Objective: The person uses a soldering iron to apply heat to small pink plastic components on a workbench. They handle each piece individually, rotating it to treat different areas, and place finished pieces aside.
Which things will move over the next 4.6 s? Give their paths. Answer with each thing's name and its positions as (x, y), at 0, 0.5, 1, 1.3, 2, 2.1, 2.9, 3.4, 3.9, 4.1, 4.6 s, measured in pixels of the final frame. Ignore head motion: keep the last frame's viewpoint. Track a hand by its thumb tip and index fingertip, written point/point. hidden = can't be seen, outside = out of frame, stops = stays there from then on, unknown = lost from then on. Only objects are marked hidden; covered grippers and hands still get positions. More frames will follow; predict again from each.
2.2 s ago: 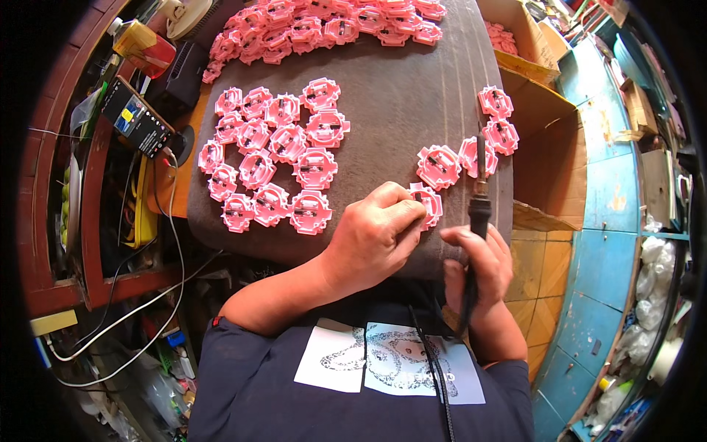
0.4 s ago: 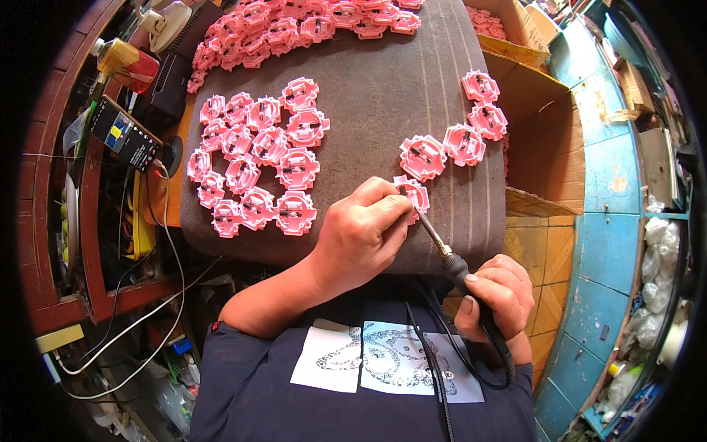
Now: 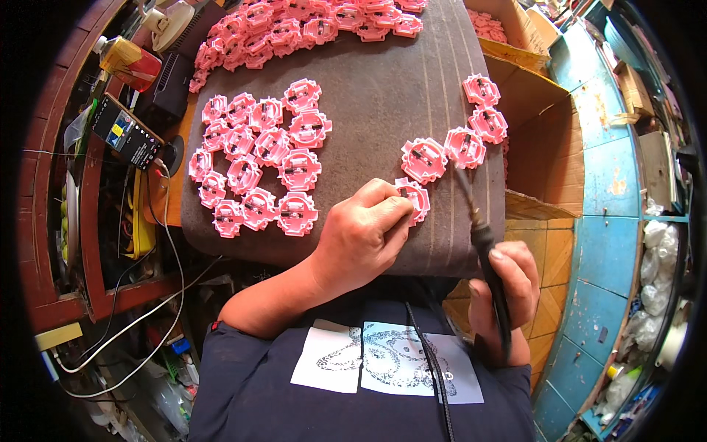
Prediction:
black soldering iron: (483, 241) (470, 184) (450, 173) (451, 170) (476, 166) (468, 188) (422, 181) (451, 203) (426, 201) (455, 208) (446, 266)
pink plastic component: (410, 201) (408, 200) (408, 202) (408, 202) (403, 185) stops
pink plastic component: (296, 213) (296, 213) (296, 213) (296, 213) (312, 214) (333, 210) (376, 204) (379, 211) stops
left hand: (405, 219)/(409, 211) (406, 218)/(412, 208) (404, 218)/(412, 207) (407, 218)/(413, 207) (328, 238)/(324, 226) (345, 237)/(343, 225) (378, 235)/(388, 216) (383, 230)/(389, 215) (382, 229)/(384, 215) (379, 231)/(382, 217) (376, 234)/(379, 218)
right hand: (466, 279)/(490, 253) (415, 234)/(433, 205) (415, 227)/(419, 192) (416, 226)/(418, 191) (432, 212)/(434, 184) (416, 229)/(422, 211) (397, 232)/(392, 211) (397, 244)/(400, 228) (395, 245)/(391, 230) (411, 257)/(425, 232) (441, 304)/(455, 273)

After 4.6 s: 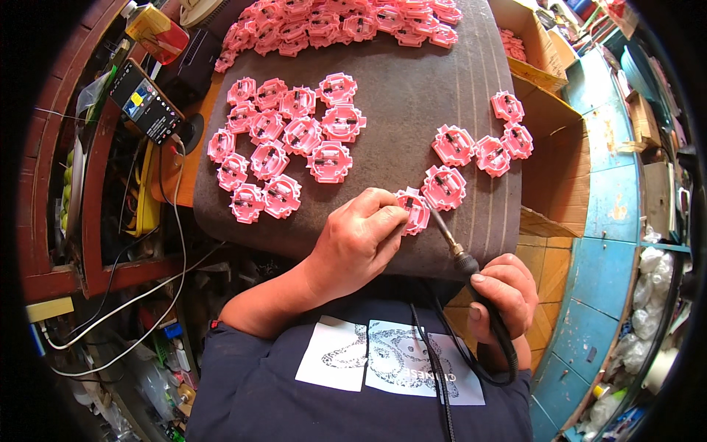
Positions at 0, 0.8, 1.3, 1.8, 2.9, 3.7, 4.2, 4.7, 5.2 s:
black soldering iron: (470, 269) (457, 279) (466, 279) (470, 217) (439, 184) (443, 177) (522, 130) (446, 188) (452, 183)
pink plastic component: (410, 211) (411, 212) (410, 213) (410, 213) (415, 211) (412, 207) (506, 132) (513, 134) (513, 134)
pink plastic component: (329, 161) (329, 161) (329, 161) (329, 161) (329, 161) (332, 161) (390, 195) (412, 202) (414, 199)
left hand: (399, 233)/(405, 218) (402, 233)/(407, 219) (401, 233)/(406, 220) (400, 229)/(408, 219) (396, 231)/(411, 216) (342, 192)/(339, 169) (385, 220)/(391, 205) (395, 226)/(404, 211) (408, 229)/(423, 210)
right hand: (462, 305)/(477, 276) (456, 302)/(462, 285) (463, 304)/(473, 285) (441, 250)/(449, 233) (410, 235)/(416, 196) (414, 226)/(422, 189) (502, 149)/(512, 117) (419, 234)/(424, 203) (427, 223)/(434, 201)

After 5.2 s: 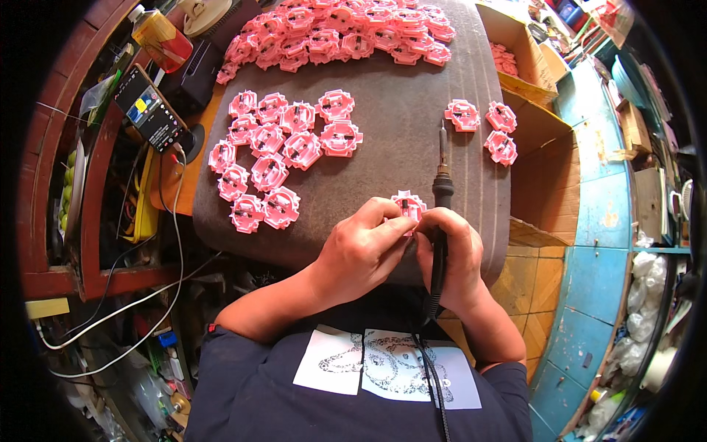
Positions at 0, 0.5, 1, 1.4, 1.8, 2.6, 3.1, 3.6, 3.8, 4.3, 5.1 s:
black soldering iron: (443, 196) (459, 203) (437, 211) (465, 242) (452, 275) (477, 245) (432, 187) (435, 186) (435, 185) (434, 185) (470, 189)
pink plastic component: (407, 211) (407, 214) (409, 212) (408, 215) (407, 214) (408, 214) (409, 213) (409, 214) (409, 213) (409, 214) (458, 167)
pink plastic component: (340, 138) (340, 138) (340, 138) (340, 138) (340, 138) (340, 138) (340, 138) (340, 138) (340, 138) (340, 138) (391, 213)
left hand: (401, 240)/(415, 221) (403, 235)/(414, 221) (405, 235)/(412, 220) (402, 235)/(409, 222) (401, 235)/(408, 223) (402, 235)/(407, 223) (401, 233)/(410, 219) (401, 236)/(408, 222) (399, 232)/(410, 218) (399, 230)/(403, 215) (370, 225)/(382, 199)
right hand: (419, 234)/(426, 213) (422, 239)/(434, 216) (414, 250)/(415, 227) (456, 296)/(471, 240) (453, 295)/(459, 279) (463, 276)/(483, 250) (409, 241)/(420, 193) (410, 237)/(420, 192) (409, 237)/(418, 193) (410, 235)/(420, 192) (442, 225)/(450, 199)

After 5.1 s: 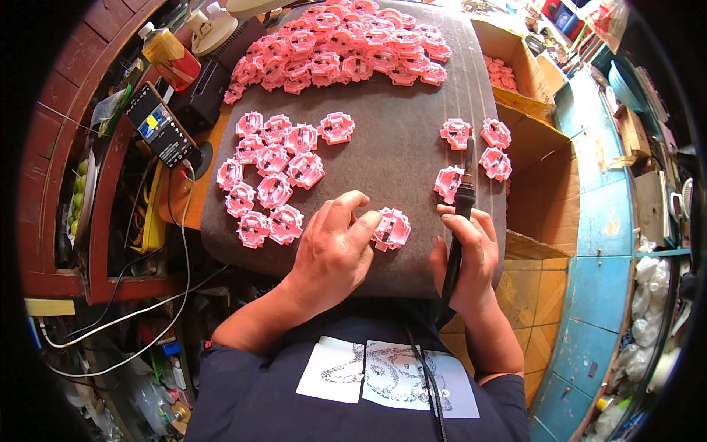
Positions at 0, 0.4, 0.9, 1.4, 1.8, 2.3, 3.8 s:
black soldering iron: (464, 204) (443, 200) (433, 197) (432, 202) (445, 204) (430, 218) (448, 278)
pink plastic component: (389, 229) (398, 231) (399, 227) (403, 221) stops
left hand: (370, 241)/(380, 215) (395, 253)/(406, 230) (401, 251)/(402, 236) (397, 248)/(408, 229) (401, 239)/(411, 226) (399, 241)/(408, 225) (402, 238)/(405, 226)
right hand: (438, 240)/(445, 215) (428, 238)/(427, 210) (424, 234)/(419, 210) (417, 245)/(417, 214) (420, 241)/(424, 219) (409, 258)/(409, 232) (445, 302)/(450, 280)

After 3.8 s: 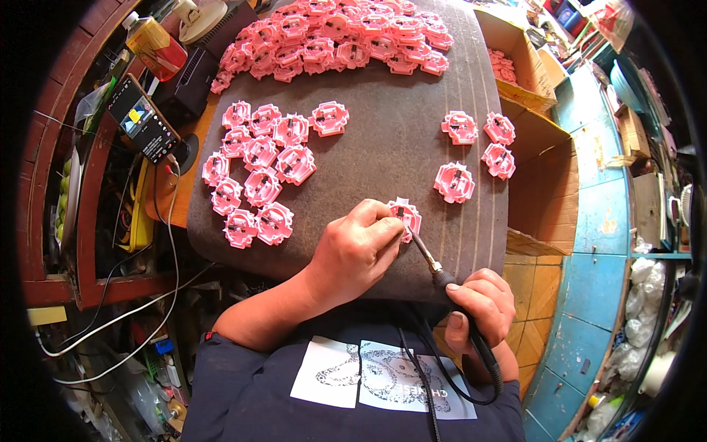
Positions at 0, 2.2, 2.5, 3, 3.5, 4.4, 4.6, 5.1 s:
black soldering iron: (447, 284) (479, 137) (514, 222) (448, 226) (463, 245) (456, 282) (449, 303) (445, 302)
pink plastic component: (402, 220) (399, 221) (410, 194) (417, 174) stops
pink plastic component: (328, 118) (428, 159) (451, 244) (399, 234) stops
left hand: (399, 238)/(402, 226) (401, 237)/(406, 226) (410, 209)/(411, 198) (396, 263)/(409, 247) (398, 257)/(408, 246) (397, 256)/(400, 246) stops
right hand: (444, 309)/(450, 286) (464, 159)/(463, 119) (474, 256)/(499, 229) (414, 258)/(426, 237) (419, 266)/(437, 258) (449, 325)/(464, 289) (451, 324)/(456, 306) (450, 323)/(454, 306)

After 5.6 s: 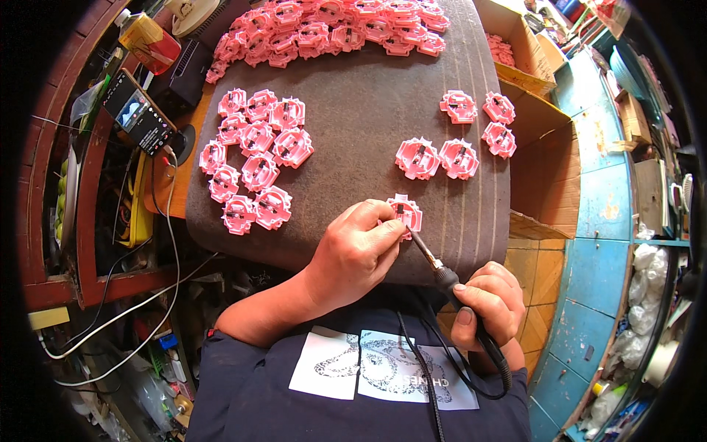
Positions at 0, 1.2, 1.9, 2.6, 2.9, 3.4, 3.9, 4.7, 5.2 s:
black soldering iron: (449, 282) (442, 197) (443, 198) (471, 169) (387, 206) (373, 202) (385, 197) (403, 238) (390, 281)
pink plastic component: (402, 217) (402, 217) (402, 216) (415, 178) stops
pink plastic component: (272, 207) (272, 207) (272, 207) (308, 198) (337, 201) (340, 203) (340, 207) stops
left hand: (394, 238)/(404, 228) (395, 239)/(409, 224) (397, 239)/(405, 224) (322, 227)/(323, 210) (345, 232)/(342, 210) (348, 241)/(352, 219) (350, 231)/(356, 218) (345, 228)/(347, 219) (345, 226)/(347, 219)
right hand: (453, 305)/(458, 286) (410, 240)/(425, 212) (406, 241)/(425, 207) (429, 204)/(446, 174) (364, 240)/(363, 220) (357, 235)/(349, 218) (365, 230)/(364, 212) (381, 277)/(400, 246) (386, 310)/(396, 285)

